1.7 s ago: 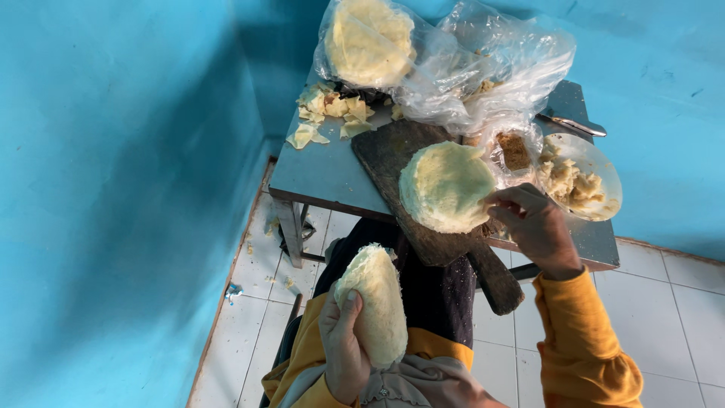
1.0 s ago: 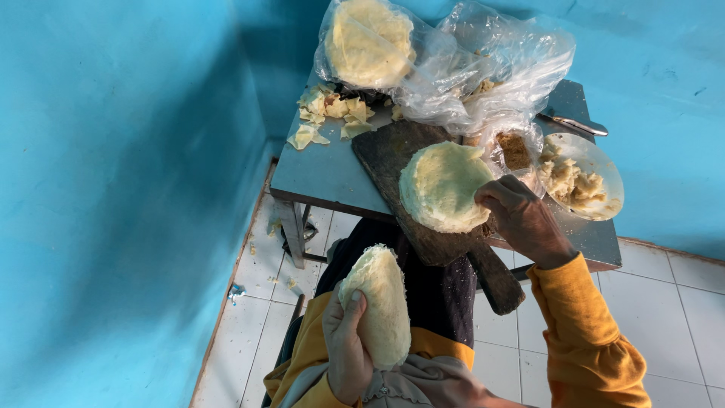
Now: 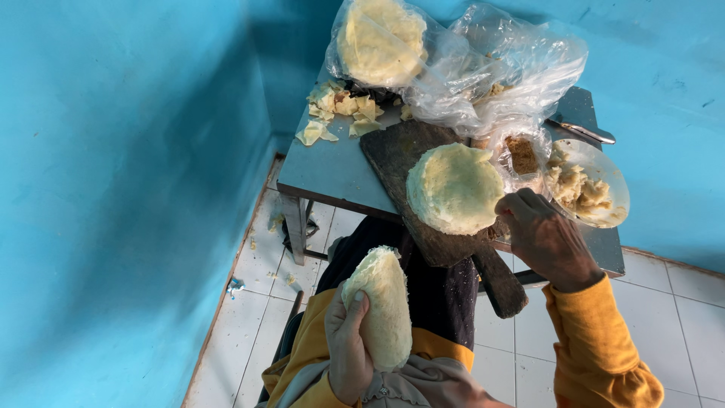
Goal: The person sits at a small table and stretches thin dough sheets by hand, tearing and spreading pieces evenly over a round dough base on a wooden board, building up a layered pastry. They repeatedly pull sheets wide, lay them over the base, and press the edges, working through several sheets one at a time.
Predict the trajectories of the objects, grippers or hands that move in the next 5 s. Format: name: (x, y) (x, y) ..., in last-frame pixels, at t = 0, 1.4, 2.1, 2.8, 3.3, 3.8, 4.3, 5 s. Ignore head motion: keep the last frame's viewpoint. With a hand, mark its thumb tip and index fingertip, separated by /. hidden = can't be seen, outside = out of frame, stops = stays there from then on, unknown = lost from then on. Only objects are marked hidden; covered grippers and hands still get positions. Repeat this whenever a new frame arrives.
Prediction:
bundle of thin dough sheets: (382, 307) (416, 303) (416, 303) (416, 303) (413, 296) (413, 298) (421, 308) (413, 305)
left hand: (359, 291)/(371, 281) (409, 305)/(414, 302) (411, 304)/(407, 305) (412, 317)/(411, 315) (416, 315)/(412, 312) (420, 314)/(412, 309) (426, 319)/(414, 307) (423, 329)/(394, 289)
right hand: (510, 212)/(504, 207) (440, 312)/(446, 297) (445, 309)/(442, 306) (438, 310)/(434, 307) (435, 327)/(437, 314) (432, 325)/(436, 313) (453, 313)/(450, 308) (432, 318)/(436, 310)

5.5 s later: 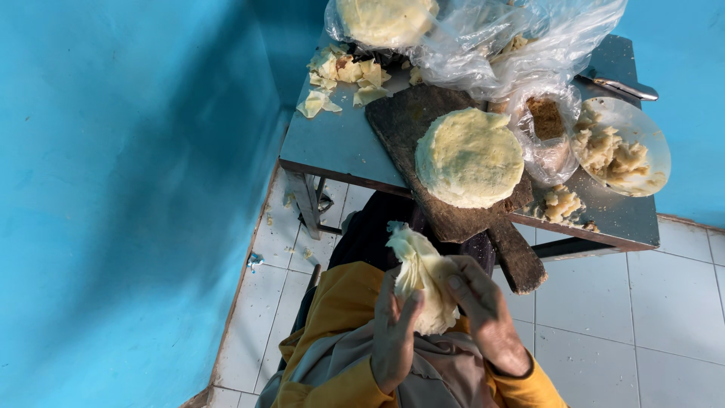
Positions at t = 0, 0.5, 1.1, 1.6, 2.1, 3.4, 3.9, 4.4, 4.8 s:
bundle of thin dough sheets: (424, 283) (421, 279) (410, 284) (390, 272) (393, 285) (411, 295) (422, 285) (427, 278) (402, 264)
thin round dough sheet: hidden hidden (462, 277) (508, 263) (500, 183) (474, 153) stops
left hand: (418, 291)/(415, 265) (421, 297)/(426, 282) (399, 286)/(405, 268) (356, 276)/(369, 252) (370, 265)/(385, 253) (388, 269)/(401, 259) (388, 264)/(401, 254) (410, 280)/(424, 268) (367, 253)/(391, 245)
right hand: (451, 284)/(441, 269) (468, 272)/(459, 267) (466, 270)/(466, 264) (538, 242)/(531, 235) (493, 154)/(492, 137) (492, 192)/(491, 187) (492, 199)/(488, 191) (442, 278)/(446, 259) (492, 262)/(486, 257)

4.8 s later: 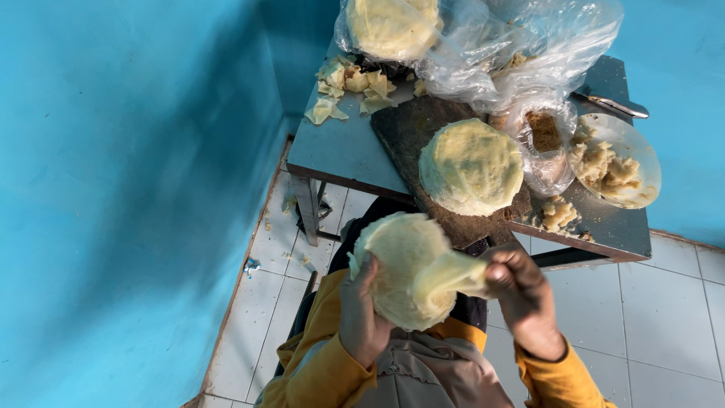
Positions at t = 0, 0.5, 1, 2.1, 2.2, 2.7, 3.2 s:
bundle of thin dough sheets: (402, 270) (403, 295) (390, 279) (366, 158) (367, 156) (359, 166) (434, 255)
thin round dough sheet: (452, 278) (481, 270) (456, 251) (466, 154) (466, 158) (468, 166) (470, 166)
left hand: (368, 258)/(391, 251) (436, 271)/(435, 221) (454, 238)/(443, 234) (425, 179)/(429, 174) (425, 180)/(433, 172) (430, 192)/(441, 174) (437, 197)/(446, 202)
right hand: (490, 269)/(485, 265) (495, 234)/(484, 235) (487, 251)/(481, 235) (496, 192)/(495, 185) (499, 191)/(496, 185) (509, 214)/(494, 195) (457, 268)/(455, 263)

